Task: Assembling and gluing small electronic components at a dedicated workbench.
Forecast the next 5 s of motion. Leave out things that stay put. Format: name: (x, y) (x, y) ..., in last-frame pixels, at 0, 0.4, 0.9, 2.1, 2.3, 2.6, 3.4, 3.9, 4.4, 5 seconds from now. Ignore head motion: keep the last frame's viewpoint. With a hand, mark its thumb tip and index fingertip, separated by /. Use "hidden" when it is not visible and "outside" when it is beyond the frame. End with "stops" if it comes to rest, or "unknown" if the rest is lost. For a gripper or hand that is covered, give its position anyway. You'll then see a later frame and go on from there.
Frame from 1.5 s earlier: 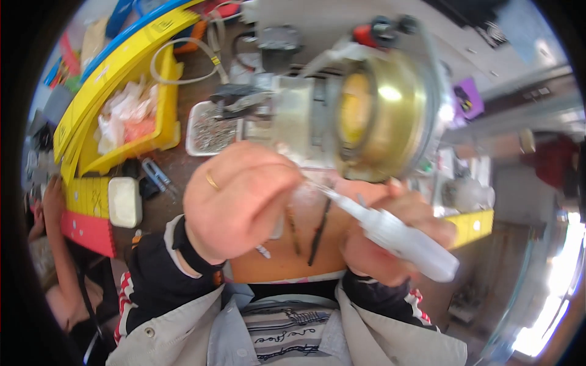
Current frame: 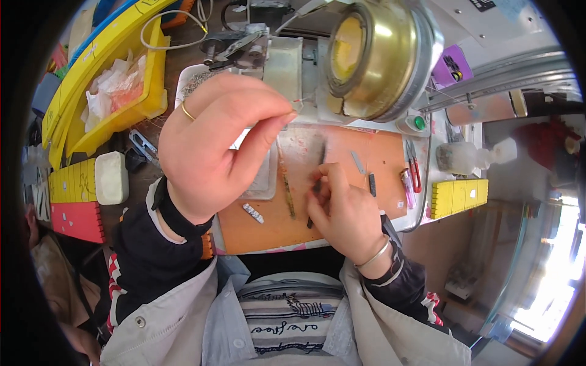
long black metal blade tool: (317, 183) (401, 188) (380, 163) (369, 170) (398, 205) (337, 197) stops
small fishing hook with line: (299, 105) (303, 105) (309, 105) (308, 110) (317, 112) (299, 115) (326, 21) (400, 97) (461, 213) (378, 102)
left hand: (270, 114)/(277, 106) (277, 118)/(286, 106) (282, 137)/(287, 121) (279, 133)/(289, 117) (279, 140)/(294, 122) (279, 122)/(285, 114) (303, 19)/(301, 8) (320, 47)/(328, 26) (437, 211)/(472, 193) (336, 95)/(367, 79)
right hand: (314, 197)/(321, 186) (432, 194)/(408, 204) (380, 249)/(382, 203) (376, 212)/(371, 195) (398, 226)/(421, 194) (367, 211)/(364, 182) (407, 84)/(406, 67) (384, 80)/(381, 68) (441, 221)/(457, 213) (457, 129)/(470, 112)

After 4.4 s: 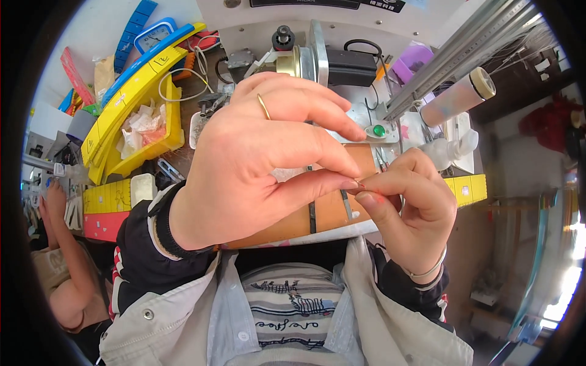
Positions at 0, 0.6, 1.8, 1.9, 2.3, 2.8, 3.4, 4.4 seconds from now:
small fishing hook with line: (358, 184) (249, 126) hidden hidden hidden hidden (368, 163) hidden
left hand: (329, 182)/(342, 163) (233, 128)/(232, 121) (249, 138)/(243, 140) (248, 138)/(242, 141) (257, 142)/(250, 144) (284, 156)/(288, 150) (336, 177)/(347, 163) (342, 171)/(341, 163)
right hand: (354, 196)/(357, 185) (410, 126)/(418, 108) unknown

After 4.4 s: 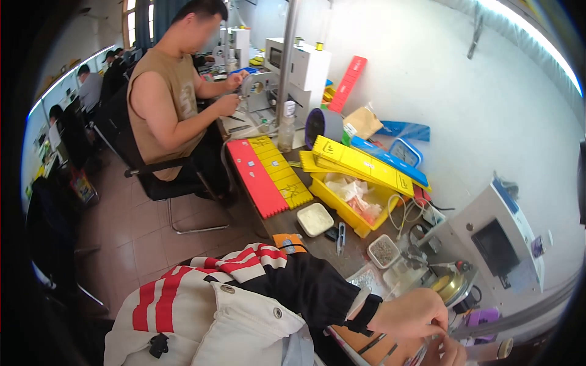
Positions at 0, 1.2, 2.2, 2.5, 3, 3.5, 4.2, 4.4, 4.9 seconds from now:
small fishing hook with line: hidden hidden hidden (437, 322) outside outside outside hidden hidden
left hand: (438, 333)/(437, 331) (430, 331)/(432, 325) (441, 309)/(439, 305) (428, 314)/(434, 314) outside outside outside outside outside
right hand: (439, 332)/(444, 337) (434, 333)/(436, 333) outside outside unknown

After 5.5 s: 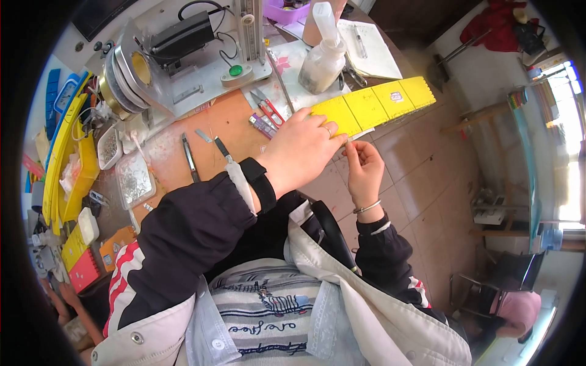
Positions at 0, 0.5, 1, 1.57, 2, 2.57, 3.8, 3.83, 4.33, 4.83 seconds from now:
left hand: (327, 147)/(339, 138) (328, 141)/(337, 132) (332, 143)/(341, 135) (336, 143)/(338, 138) (336, 147)/(334, 147) (81, 86)/outside (131, 138)/(158, 133) (134, 138)/(161, 133) (177, 168)/(202, 170) (222, 223)/(238, 214)
right hand: (348, 144)/(346, 146) (386, 176)/(393, 170) (388, 122)/(392, 123) (421, 100)/(416, 100) (570, 192)/(573, 184) unknown

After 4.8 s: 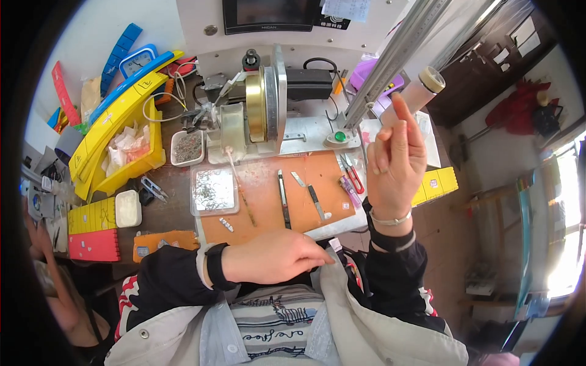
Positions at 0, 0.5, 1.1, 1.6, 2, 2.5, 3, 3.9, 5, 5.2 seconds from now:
left hand: (319, 257)/(329, 252) (276, 210)/(287, 180) (262, 195)/(273, 172) (237, 115)/(244, 78) (258, 104)/(254, 47) (257, 92)/(253, 42) (176, 108)/(175, 66) (264, 244)/(270, 226) (129, 314)/(108, 299) (117, 303)/(105, 291)
right hand: (401, 123)/(391, 98) (378, 115)/(373, 117) (332, 114)/(326, 118) (282, 96)/(274, 97) (280, 105)/(272, 97) (277, 99)/(277, 97) (335, 126)/(329, 123) (303, 227)/(255, 231) (302, 226)/(244, 237) (296, 226)/(245, 237)

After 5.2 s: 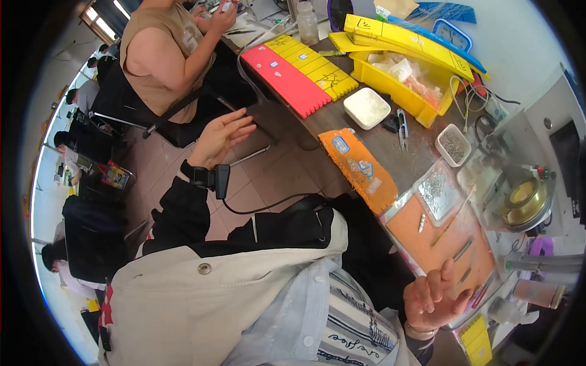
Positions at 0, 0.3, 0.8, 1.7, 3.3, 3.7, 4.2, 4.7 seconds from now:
left hand: (241, 128)/(241, 107) (237, 118)/(245, 114) (231, 110)/(242, 113) (240, 122)/(246, 116) (400, 190)/(401, 182) (436, 189)/(446, 182) (438, 190)/(439, 186) (440, 184)/(450, 180)
right hand: (473, 289)/(446, 256) (467, 286)/(441, 261) (463, 286)/(435, 269) (451, 282)/(425, 266) (436, 285)/(413, 267) (441, 274)/(424, 261) (440, 269)/(431, 258) (458, 248)/(455, 238)

